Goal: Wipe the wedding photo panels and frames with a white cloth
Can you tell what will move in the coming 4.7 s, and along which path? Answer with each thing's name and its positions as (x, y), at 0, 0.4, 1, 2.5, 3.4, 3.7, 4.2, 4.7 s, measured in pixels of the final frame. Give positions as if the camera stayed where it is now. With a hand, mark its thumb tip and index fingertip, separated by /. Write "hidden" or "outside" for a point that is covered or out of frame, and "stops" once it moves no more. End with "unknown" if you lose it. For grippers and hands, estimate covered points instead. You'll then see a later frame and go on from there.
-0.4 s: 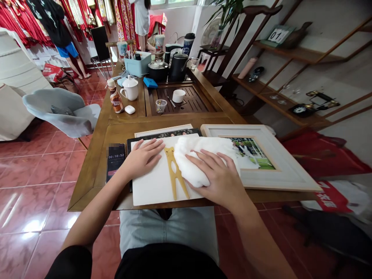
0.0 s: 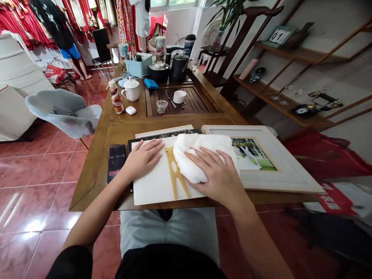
white cloth: (202, 154) (211, 173) (206, 160) (209, 165) (184, 180) (197, 175) (203, 173) (190, 149)
right hand: (187, 173)/(186, 154) (198, 194)/(192, 173) (189, 179)/(187, 160) (192, 182)/(189, 163) (169, 217)/(160, 187) (188, 200)/(179, 178) (190, 198)/(180, 176) (175, 170)/(168, 150)

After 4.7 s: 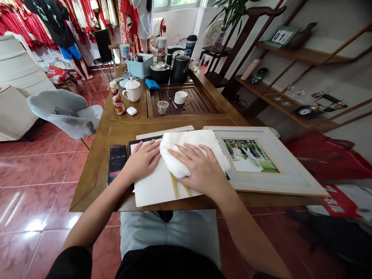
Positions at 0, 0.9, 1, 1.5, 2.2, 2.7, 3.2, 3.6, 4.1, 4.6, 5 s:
white cloth: (191, 150) (183, 187) (171, 194) (188, 181) (220, 160) (215, 125) (209, 123) (211, 124) (221, 123) stops
white wedding portrait panel with yellow stand: (173, 172) (174, 164) (175, 162) (174, 165) (175, 167) (177, 167) (177, 167) (177, 167) (176, 169) (183, 179) (187, 190)
left hand: (158, 156)/(167, 146) (159, 156)/(166, 146) (160, 155)/(166, 145) (159, 156)/(167, 146) (159, 156)/(166, 146) (156, 151)/(152, 138) (155, 151)/(150, 139) (154, 151)/(150, 139) (153, 151)/(150, 142) (157, 152)/(153, 153) (164, 156)/(161, 162)
right hand: (176, 171)/(169, 151) (167, 232)/(156, 200) (160, 240)/(146, 207) (176, 217)/(168, 192) (217, 174)/(212, 156) (216, 139)/(209, 124) (206, 137)/(202, 121) (212, 145)/(207, 126) (171, 194)/(167, 183) (186, 203)/(175, 194) (200, 215)/(188, 209)

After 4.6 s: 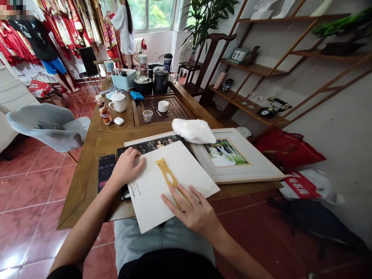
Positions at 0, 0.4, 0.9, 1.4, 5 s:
white wedding portrait panel with yellow stand: (170, 181) (174, 191) (231, 195) (316, 158) (233, 150)
left hand: (144, 158)/(142, 160) (150, 161)/(149, 167) (148, 156)/(165, 157) (172, 152)/(176, 147) unknown
right hand: (174, 202)/(163, 196) (187, 212)/(176, 208) (247, 222)/(251, 214) (347, 179)/(336, 173) (262, 173)/(256, 166)

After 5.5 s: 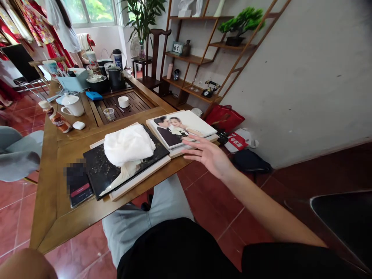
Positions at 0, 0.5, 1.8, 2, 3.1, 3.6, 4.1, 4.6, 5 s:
white cloth: (129, 144) (127, 147) (146, 151) (151, 145) (148, 157) (149, 158) (148, 157) (151, 155) (152, 152)
right hand: (194, 144)/(188, 139) (123, 167)/(117, 146) (144, 169)/(132, 156) (148, 162)/(138, 150) (146, 174)/(134, 162) (147, 175)/(136, 163) (146, 175)/(136, 163) (147, 175)/(138, 161) (146, 173)/(134, 160)

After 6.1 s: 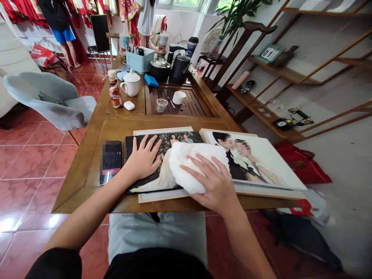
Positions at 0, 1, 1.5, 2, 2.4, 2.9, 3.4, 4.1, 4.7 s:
right hand: (185, 187)/(179, 168) (182, 189)/(178, 171) (181, 191)/(174, 174) (187, 187)/(182, 170) (187, 188)/(181, 171) (188, 187)/(183, 171) (189, 187)/(183, 171) (187, 191)/(181, 174) (187, 189)/(181, 173)

